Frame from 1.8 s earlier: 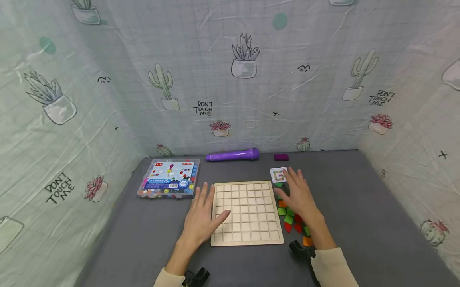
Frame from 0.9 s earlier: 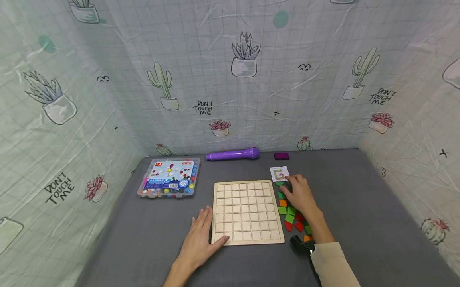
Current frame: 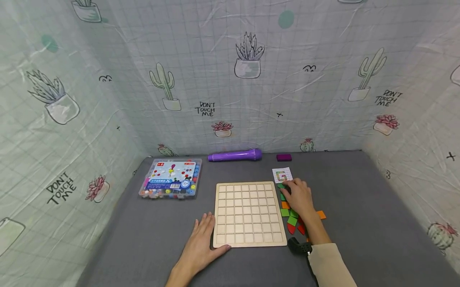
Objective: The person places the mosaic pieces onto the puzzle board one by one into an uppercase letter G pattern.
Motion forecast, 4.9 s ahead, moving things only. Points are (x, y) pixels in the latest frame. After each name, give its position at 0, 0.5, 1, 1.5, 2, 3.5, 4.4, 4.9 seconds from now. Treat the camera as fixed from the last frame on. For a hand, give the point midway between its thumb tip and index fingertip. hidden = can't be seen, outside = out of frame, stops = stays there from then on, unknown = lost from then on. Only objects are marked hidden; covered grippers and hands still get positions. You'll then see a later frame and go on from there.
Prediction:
dark green quarter-circle tile: (281, 186) (282, 187) (282, 187) (275, 185) (259, 184) (229, 195) stops
right hand: (281, 187) (282, 188) (282, 189) (275, 185) (259, 184) (228, 194) (229, 192) (238, 194)

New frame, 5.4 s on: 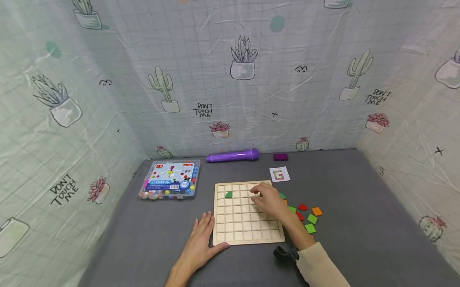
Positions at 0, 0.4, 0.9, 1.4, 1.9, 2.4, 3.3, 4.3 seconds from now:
light green square tile: (282, 210) (282, 210) (282, 210) (282, 210) (282, 211) (283, 210) (272, 199) (247, 194)
right hand: (249, 197) (263, 199) (276, 205) (283, 213) (283, 213) (283, 212) (272, 201) (247, 194)

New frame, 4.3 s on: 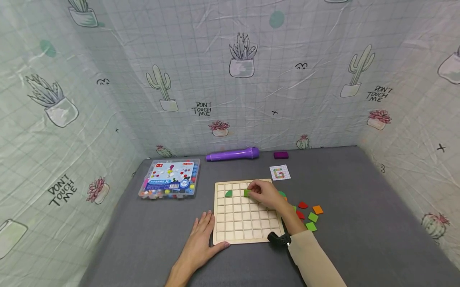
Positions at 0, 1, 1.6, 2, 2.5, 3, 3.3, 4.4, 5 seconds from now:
light green square tile: (247, 193) (235, 192) stops
right hand: (247, 193) (236, 192) (235, 190) (244, 189) (258, 191) (272, 195) (279, 198) (281, 202) (280, 203)

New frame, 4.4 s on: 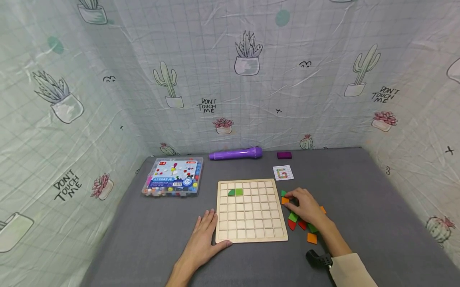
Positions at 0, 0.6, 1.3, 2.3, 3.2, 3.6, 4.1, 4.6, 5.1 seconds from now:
orange square tile: (285, 200) (285, 202) (270, 191) (249, 189) stops
right hand: (284, 202) (283, 203) (268, 192) (249, 189) (245, 191) (248, 188) (261, 186) (273, 191) (279, 194)

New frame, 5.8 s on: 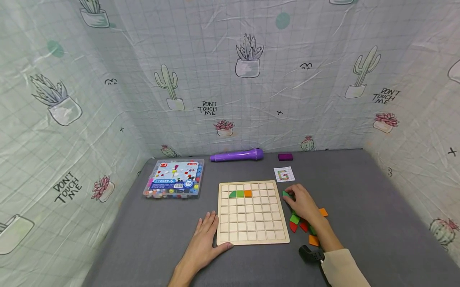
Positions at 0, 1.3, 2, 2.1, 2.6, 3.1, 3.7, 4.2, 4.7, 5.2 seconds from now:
dark green quarter-circle tile: (285, 195) (270, 188) (257, 192) stops
right hand: (284, 196) (269, 188) (255, 191) (255, 191) (254, 193) (254, 193) (267, 193) (280, 201) (292, 210) (295, 212)

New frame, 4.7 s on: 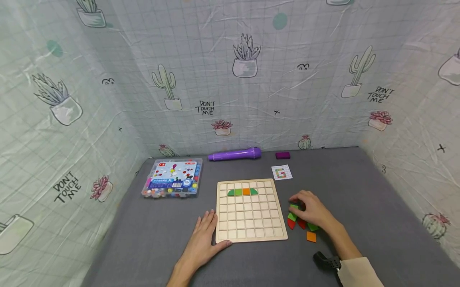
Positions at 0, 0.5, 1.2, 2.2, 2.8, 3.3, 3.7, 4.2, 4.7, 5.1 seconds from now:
light green square tile: (294, 207) (294, 207) (289, 203) (251, 196) (235, 198) (230, 199) stops
right hand: (289, 207) (292, 209) (288, 203) (250, 195) (233, 197) (229, 198) (229, 200) (232, 199) (245, 197) (256, 200)

